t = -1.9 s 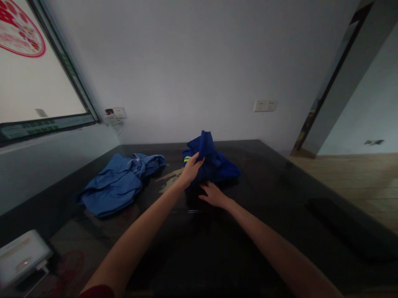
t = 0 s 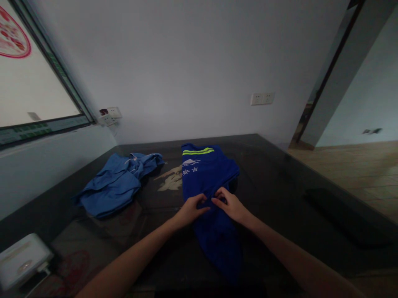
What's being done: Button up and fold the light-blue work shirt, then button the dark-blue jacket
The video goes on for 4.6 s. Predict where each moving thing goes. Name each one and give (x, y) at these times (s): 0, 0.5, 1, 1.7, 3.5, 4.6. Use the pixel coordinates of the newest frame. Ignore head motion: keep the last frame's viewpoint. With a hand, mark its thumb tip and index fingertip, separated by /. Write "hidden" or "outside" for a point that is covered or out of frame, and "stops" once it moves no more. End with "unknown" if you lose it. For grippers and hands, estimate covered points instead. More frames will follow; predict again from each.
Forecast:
dark-blue jacket with reflective stripes: (210, 192) (206, 190) (195, 210) (208, 213) (207, 211) (195, 203)
right hand: (211, 200)/(213, 198) (230, 186)/(232, 185) (307, 198)/(298, 191) (270, 190)/(264, 186) unknown

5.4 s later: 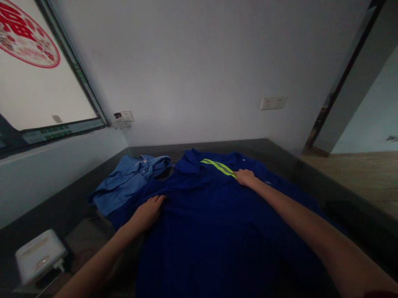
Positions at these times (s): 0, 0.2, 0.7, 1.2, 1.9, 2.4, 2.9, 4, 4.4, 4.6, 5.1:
dark-blue jacket with reflective stripes: (215, 215) (221, 218) (241, 222) (228, 221) (222, 223) (224, 221) (236, 227) (239, 229) stops
left hand: (157, 210)/(166, 202) (158, 207)/(165, 202) (197, 187)/(205, 183) (167, 188)/(176, 187) (163, 200)/(164, 189) (212, 188)/(217, 186) (247, 192)/(252, 189) (252, 188)/(250, 192) (252, 189)/(250, 193) (250, 189)/(249, 192) (251, 188)/(250, 187)
right hand: (238, 177)/(232, 174) (246, 185)/(242, 183) (268, 194)/(265, 192) (268, 193)/(265, 187) (259, 192)/(257, 186) (260, 194)/(257, 187) (255, 189)/(255, 186) (254, 188)/(253, 188) stops

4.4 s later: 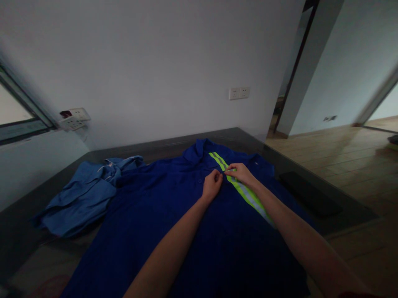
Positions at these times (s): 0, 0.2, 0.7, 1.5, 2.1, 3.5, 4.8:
left hand: (221, 176)/(220, 180) (220, 175)/(219, 179) (221, 175)/(220, 174) (221, 176)/(221, 170) (222, 179)/(224, 175) (202, 177)/(205, 173) (196, 183)/(199, 179)
right hand: (224, 173)/(226, 173) (224, 173)/(225, 173) (224, 172)/(223, 173) (223, 176)/(218, 173) (225, 176)/(220, 173) (226, 173)/(225, 172) (203, 183)/(201, 183)

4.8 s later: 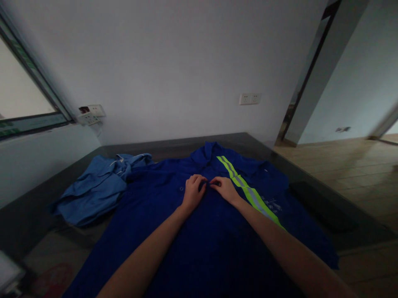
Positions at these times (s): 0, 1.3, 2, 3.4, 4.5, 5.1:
left hand: (205, 185)/(207, 181) (206, 186)/(208, 184) (209, 187)/(209, 180) (181, 186)/(183, 185) (193, 191)/(195, 192) (194, 196)/(198, 194)
right hand: (211, 185)/(209, 185) (212, 183)/(211, 181) (213, 183)/(208, 181) (214, 184)/(215, 185) (196, 190)/(197, 192) (197, 192)/(198, 193)

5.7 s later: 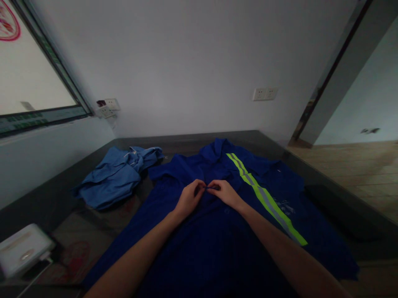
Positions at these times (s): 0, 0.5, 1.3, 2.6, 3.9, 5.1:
dark-blue jacket with reflective stripes: (221, 219) (221, 219) (222, 220) (222, 221) (232, 214) (228, 219)
right hand: (207, 191)/(206, 190) (208, 188)/(207, 187) (207, 189)/(205, 186) (208, 189)/(204, 186) (230, 179)/(231, 179) (207, 191)/(208, 189)

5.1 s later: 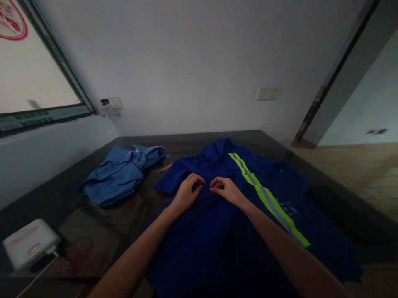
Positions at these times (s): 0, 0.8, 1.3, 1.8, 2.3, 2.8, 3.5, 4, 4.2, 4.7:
left hand: (201, 186)/(204, 184) (205, 189)/(208, 187) (204, 190)/(207, 186) (204, 191)/(207, 184) (207, 191)/(208, 187) (206, 190)/(207, 187) (207, 190)/(208, 184) (192, 197)/(192, 195) (191, 190)/(191, 191) (205, 184)/(204, 185)

